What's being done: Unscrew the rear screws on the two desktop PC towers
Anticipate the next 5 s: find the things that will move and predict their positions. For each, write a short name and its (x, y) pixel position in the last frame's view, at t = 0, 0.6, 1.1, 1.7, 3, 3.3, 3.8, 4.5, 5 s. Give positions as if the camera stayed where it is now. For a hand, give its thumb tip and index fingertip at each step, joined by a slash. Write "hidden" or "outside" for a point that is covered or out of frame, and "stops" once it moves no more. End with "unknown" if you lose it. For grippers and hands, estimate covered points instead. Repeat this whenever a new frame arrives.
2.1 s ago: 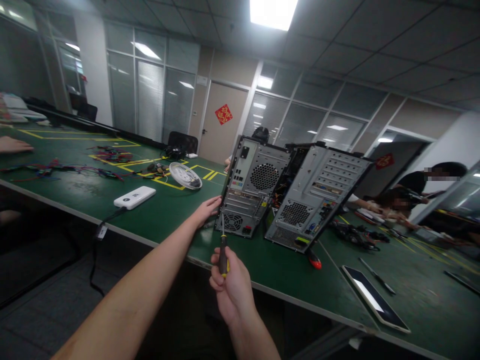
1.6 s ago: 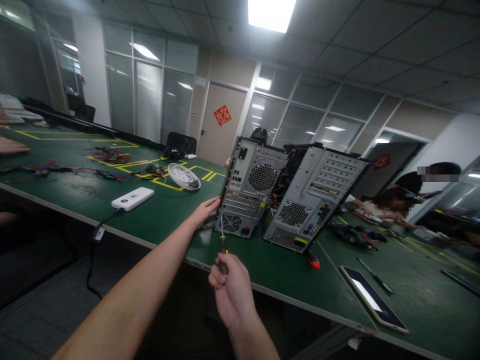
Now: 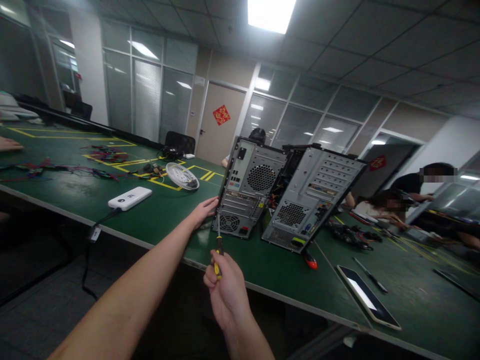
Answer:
right hand: (214, 250)/(217, 257) (220, 246)/(221, 255) (222, 244)/(218, 251) (206, 257)/(213, 251) (217, 246)/(215, 255) (210, 252)/(215, 254) (212, 251)/(216, 254) (218, 249)/(213, 259) (219, 251)/(213, 257)

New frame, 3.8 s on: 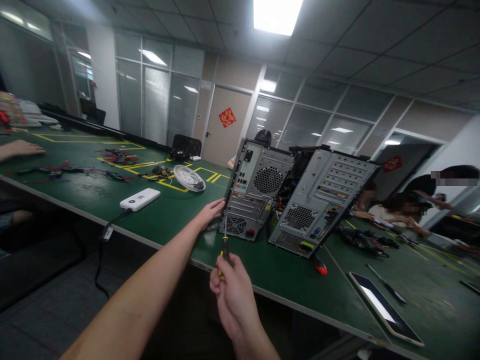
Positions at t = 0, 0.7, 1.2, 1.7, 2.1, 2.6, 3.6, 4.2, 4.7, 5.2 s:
right hand: (218, 253)/(222, 256) (224, 251)/(219, 261) (226, 254)/(219, 259) (223, 263)/(226, 263) (226, 259)/(225, 264) (231, 265)/(223, 267) (220, 258)/(223, 264) (220, 252)/(222, 261) (223, 254)/(219, 263) (220, 259)/(216, 257)

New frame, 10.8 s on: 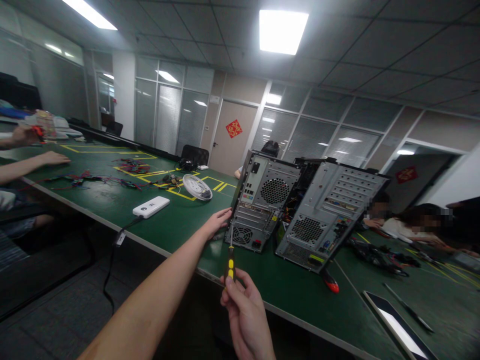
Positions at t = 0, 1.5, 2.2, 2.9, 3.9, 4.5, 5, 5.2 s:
right hand: (228, 275)/(230, 269) (230, 272)/(232, 263) (220, 265)/(223, 258) (224, 266)/(224, 259) (225, 264)/(225, 258) (227, 264)/(222, 260) (228, 265)/(227, 259) (224, 268)/(226, 261)

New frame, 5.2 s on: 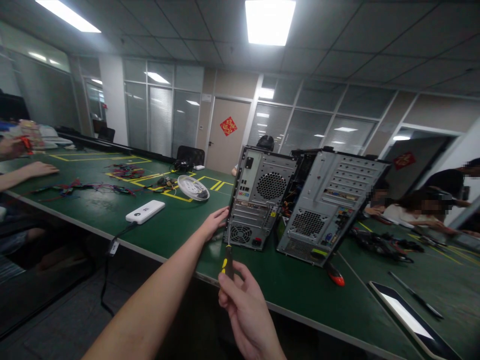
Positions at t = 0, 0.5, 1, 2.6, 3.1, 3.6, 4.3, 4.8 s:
right hand: (221, 271)/(224, 263) (220, 267)/(225, 261) (223, 267)/(224, 259) (220, 261)/(222, 260) (220, 260)/(223, 258) unknown

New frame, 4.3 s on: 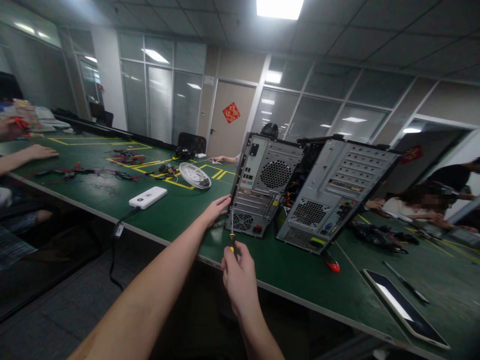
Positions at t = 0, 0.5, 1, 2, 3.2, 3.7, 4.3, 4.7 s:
right hand: (224, 244)/(226, 243) (224, 244)/(227, 242) (223, 241)/(224, 242) (229, 241)/(228, 248) (233, 240)/(232, 243) (230, 237)/(233, 243) (232, 234)/(234, 241) (236, 234)/(236, 242)

